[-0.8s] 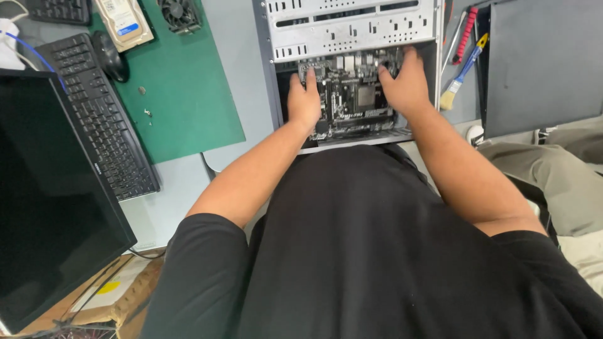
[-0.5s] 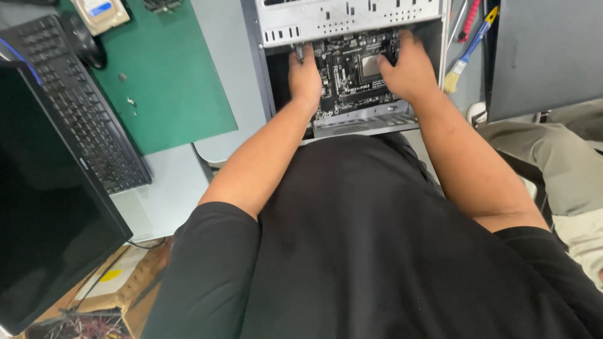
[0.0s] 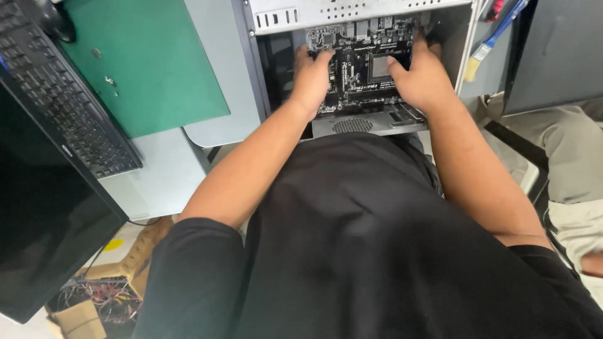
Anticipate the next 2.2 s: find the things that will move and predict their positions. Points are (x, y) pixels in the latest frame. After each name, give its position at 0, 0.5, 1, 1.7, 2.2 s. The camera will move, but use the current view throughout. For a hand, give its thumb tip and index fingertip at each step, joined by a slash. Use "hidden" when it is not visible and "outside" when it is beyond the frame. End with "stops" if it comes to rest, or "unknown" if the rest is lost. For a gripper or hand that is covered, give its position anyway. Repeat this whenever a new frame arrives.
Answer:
black computer motherboard: (363, 69) (357, 67) (358, 68) (357, 76) (358, 115)
left hand: (329, 50)/(303, 44) (324, 51)/(300, 47) (324, 52)/(300, 49) (303, 55)/(293, 54) (299, 83)/(290, 79)
right hand: (390, 60)/(416, 32) (382, 62)/(413, 31) (380, 61)/(407, 29) (388, 59)/(411, 31) (400, 115)/(420, 92)

